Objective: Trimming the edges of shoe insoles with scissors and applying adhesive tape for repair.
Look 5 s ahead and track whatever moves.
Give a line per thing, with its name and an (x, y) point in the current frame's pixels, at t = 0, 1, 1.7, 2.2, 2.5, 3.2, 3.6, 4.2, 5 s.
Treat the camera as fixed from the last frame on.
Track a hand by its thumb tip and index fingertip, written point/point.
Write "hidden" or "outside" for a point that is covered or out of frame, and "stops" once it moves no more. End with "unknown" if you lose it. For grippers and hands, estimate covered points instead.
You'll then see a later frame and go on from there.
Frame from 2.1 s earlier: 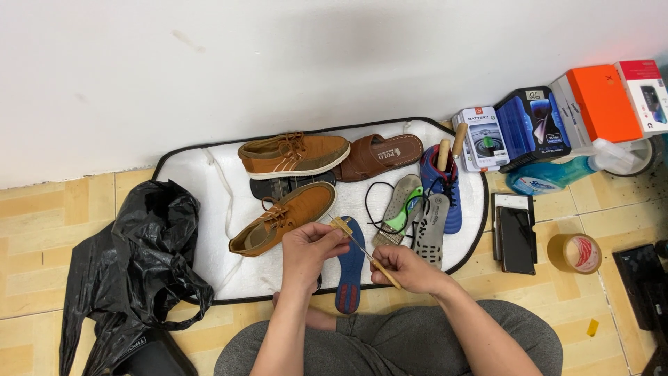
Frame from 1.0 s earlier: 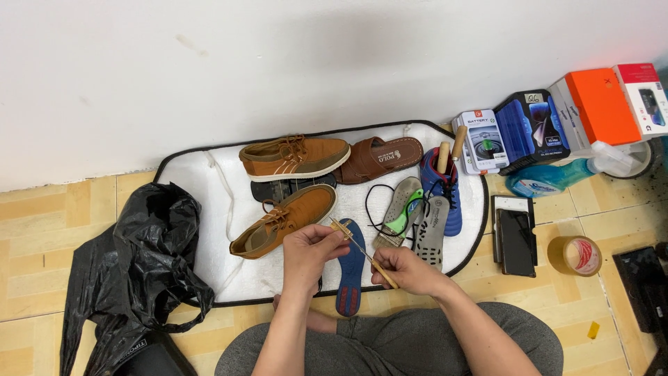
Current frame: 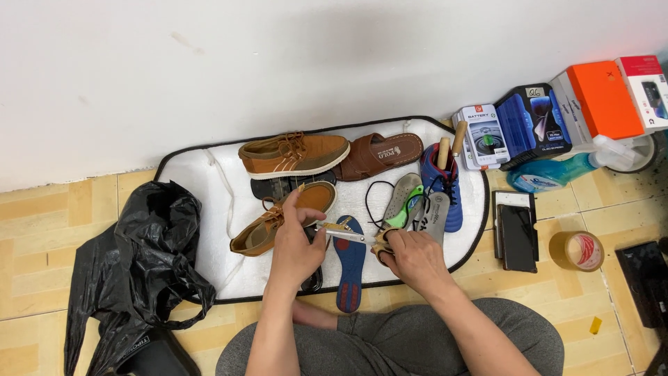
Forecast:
gold-handled scissors: (368, 241) (472, 196) (462, 215) stops
blue insole with red pads: (351, 264) (351, 264) (351, 264) (351, 264) (351, 264) (351, 264) (351, 264) (344, 255) (356, 234)
narrow brown tape strip: (313, 204) (283, 187) (296, 194) (327, 206) (341, 214) (344, 219) (311, 208) (235, 209) (310, 192)
narrow brown tape strip: (336, 227) (287, 206) (339, 218) (357, 209) (367, 215) (374, 221) (371, 215) (354, 217) (379, 219)
left hand: (321, 234)/(298, 192) (316, 227)/(286, 190) (317, 234)/(298, 196) (346, 237)/(326, 208) (358, 243)/(339, 217) (359, 241)/(333, 218) (340, 235)/(312, 209) (281, 223)/(238, 208) (352, 227)/(310, 196)
right hand: (384, 249)/(392, 240) (463, 212)/(475, 220) (471, 231)/(474, 236) (379, 228)/(375, 212) (375, 228)/(372, 215) (377, 223)/(374, 219) (366, 226)/(371, 210) (333, 253)/(360, 217) (349, 250)/(386, 214)

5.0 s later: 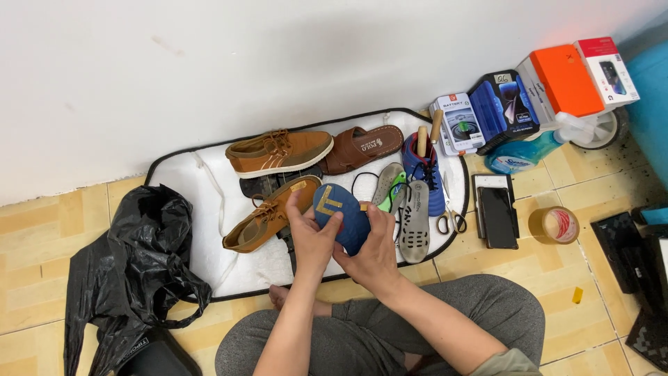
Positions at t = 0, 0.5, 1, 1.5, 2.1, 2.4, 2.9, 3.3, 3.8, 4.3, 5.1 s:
blue insole with red pads: (344, 222) (359, 228) (380, 213) (375, 222) (369, 217) (370, 215) (372, 208) (377, 203) stops
narrow brown tape strip: (299, 186) (304, 188) (328, 184) (334, 194) (324, 191) (326, 190) (329, 190) (335, 191) (338, 193) stops
narrow brown tape strip: (364, 207) (377, 194) (389, 181) (381, 186) (376, 189) (382, 189) (369, 226) stops
left hand: (341, 216)/(299, 190) (348, 224)/(307, 193) (368, 238)/(326, 189) (366, 232)/(336, 196) (352, 224)/(326, 195) (350, 225)/(323, 196) (356, 230)/(330, 195) (359, 231)/(336, 196) (362, 232)/(339, 198) stops
right hand: (339, 239)/(369, 200) (360, 226)/(378, 183) (368, 214)/(389, 181) (359, 225)/(382, 187) (356, 230)/(376, 191) (362, 224)/(383, 188) (376, 228)/(372, 233) (376, 228)/(376, 233) stops

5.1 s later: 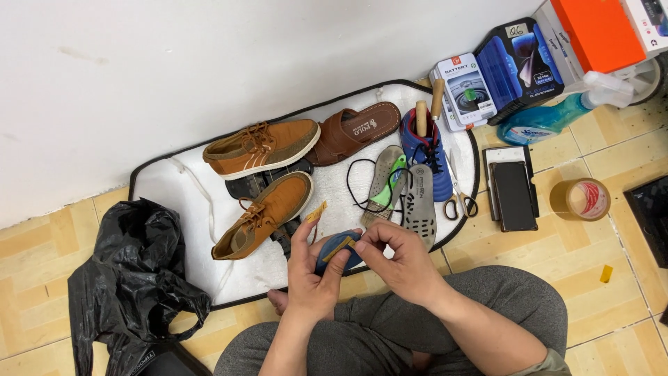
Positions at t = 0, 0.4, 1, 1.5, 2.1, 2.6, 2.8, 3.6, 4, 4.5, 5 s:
narrow brown tape strip: (316, 212) (316, 212) (315, 211) (315, 211) (316, 210) (316, 210) (315, 210) (317, 234) (318, 249) (317, 228) (314, 227)
left hand: (345, 252)/(318, 217) (346, 252)/(319, 216) (345, 253)/(317, 216) (347, 253)/(319, 215) (348, 253)/(319, 214) (347, 254)/(318, 215) (349, 251)/(318, 216) (343, 247)/(312, 232) (338, 245)/(313, 242) (338, 249)/(314, 232) (335, 249)/(311, 230)
right hand: (360, 246)/(366, 257) (360, 246)/(365, 256) (360, 246)/(364, 255) (361, 247)/(365, 255) (360, 246)/(366, 256) (360, 247)/(365, 256) (360, 247)/(365, 256) (365, 234)/(356, 251) (363, 231)/(355, 249) (348, 249)/(344, 236) (354, 271)/(339, 236)

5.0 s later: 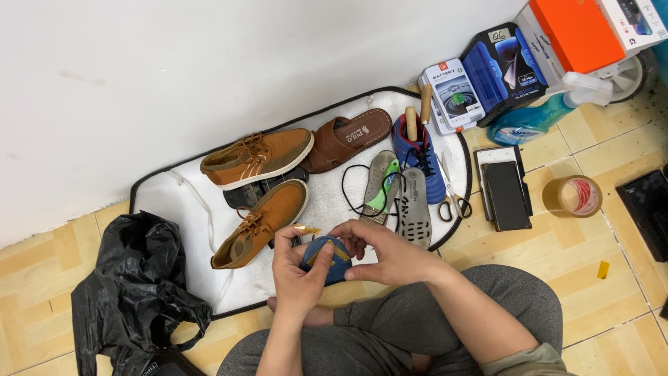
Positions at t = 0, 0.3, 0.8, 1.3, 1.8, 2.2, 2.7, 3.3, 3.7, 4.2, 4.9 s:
blue insole with red pads: (329, 261) (328, 262) (330, 263) (328, 259) (342, 271) (324, 257) (327, 257) (326, 255) (329, 258) (329, 263) (332, 271)
narrow brown tape strip: (341, 254) (339, 251) (340, 251) (341, 254) (333, 253) (328, 253) (330, 251) (330, 250) (330, 249) (327, 249) (340, 240)
left hand: (329, 251)/(305, 234) (328, 250)/(307, 229) (329, 249)/(310, 228) (333, 248)/(312, 226) (318, 242)/(302, 224) (318, 245)/(298, 235) (317, 242)/(298, 233) (319, 240)/(303, 230) (314, 241)/(298, 230) (311, 241)/(299, 229) (320, 248)/(299, 226)
right hand: (346, 271)/(332, 238) (347, 260)/(332, 240) (348, 265)/(332, 243) (353, 267)/(327, 237) (349, 272)/(355, 269) (338, 259)/(350, 256) (341, 259)/(352, 257) (333, 253)/(348, 253) (348, 256)/(347, 255) (340, 254)/(345, 252) (341, 258)/(339, 259)

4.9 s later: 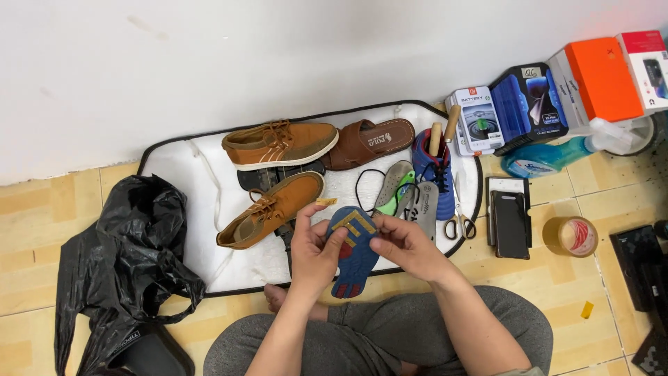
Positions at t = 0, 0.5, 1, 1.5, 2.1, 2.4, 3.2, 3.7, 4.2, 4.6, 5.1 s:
blue insole with red pads: (354, 253) (354, 247) (360, 246) (364, 266) outside outside outside (379, 316) (364, 259) (364, 222) (363, 223)
narrow brown tape strip: (326, 202) (327, 193) (324, 191) (321, 201) (335, 311) outside (418, 348) (397, 241) (395, 231) (360, 254) (354, 258)
narrow brown tape strip: (365, 225) (361, 218) (365, 215) (360, 232) (397, 359) outside (372, 331) (344, 306) (331, 273) (335, 260) (335, 265)
left hand: (343, 230)/(325, 206) (356, 248)/(326, 197) (365, 245)/(322, 197) (363, 246)/(321, 205) (389, 369)/(335, 308) outside/(369, 366) (369, 347)/(333, 310) (364, 322)/(353, 281) (348, 279)/(350, 254) (348, 265)/(349, 237) (351, 270)/(349, 241)
right hand: (366, 241)/(363, 242) (368, 219)/(364, 239) (373, 217)/(367, 234) (370, 235)/(363, 249) (400, 327)/(377, 308) outside/(381, 369) (430, 369)/(427, 349) (401, 305)/(409, 253) (394, 267)/(406, 241) (373, 255)/(372, 258) (367, 261)/(366, 262)

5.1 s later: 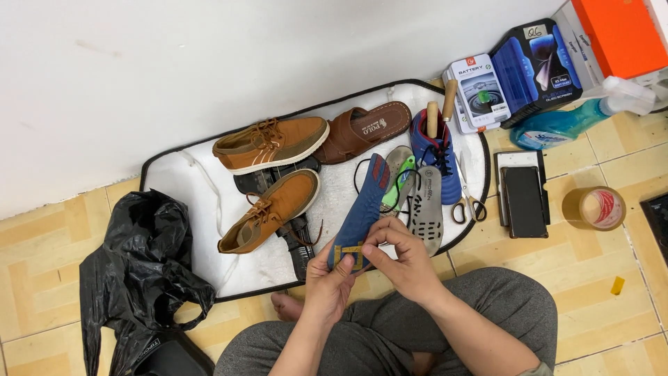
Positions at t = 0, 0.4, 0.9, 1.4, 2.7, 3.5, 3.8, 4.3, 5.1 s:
narrow brown tape strip: (352, 250) (354, 249) (352, 251) (351, 253) (365, 252) (352, 268) stops
narrow brown tape strip: (337, 256) (338, 258) (338, 259) (338, 259) (338, 269) stops
left hand: (351, 260)/(350, 232) (352, 262)/(351, 234) (352, 263)/(351, 232) (352, 263)/(351, 233) (360, 273)/(354, 236) (356, 278)/(348, 226) stops
right hand: (365, 252)/(364, 252) (367, 253)/(365, 253) (365, 255)/(364, 257) (364, 255)/(365, 258) (378, 255)/(376, 259) (364, 271)/(367, 272) stops

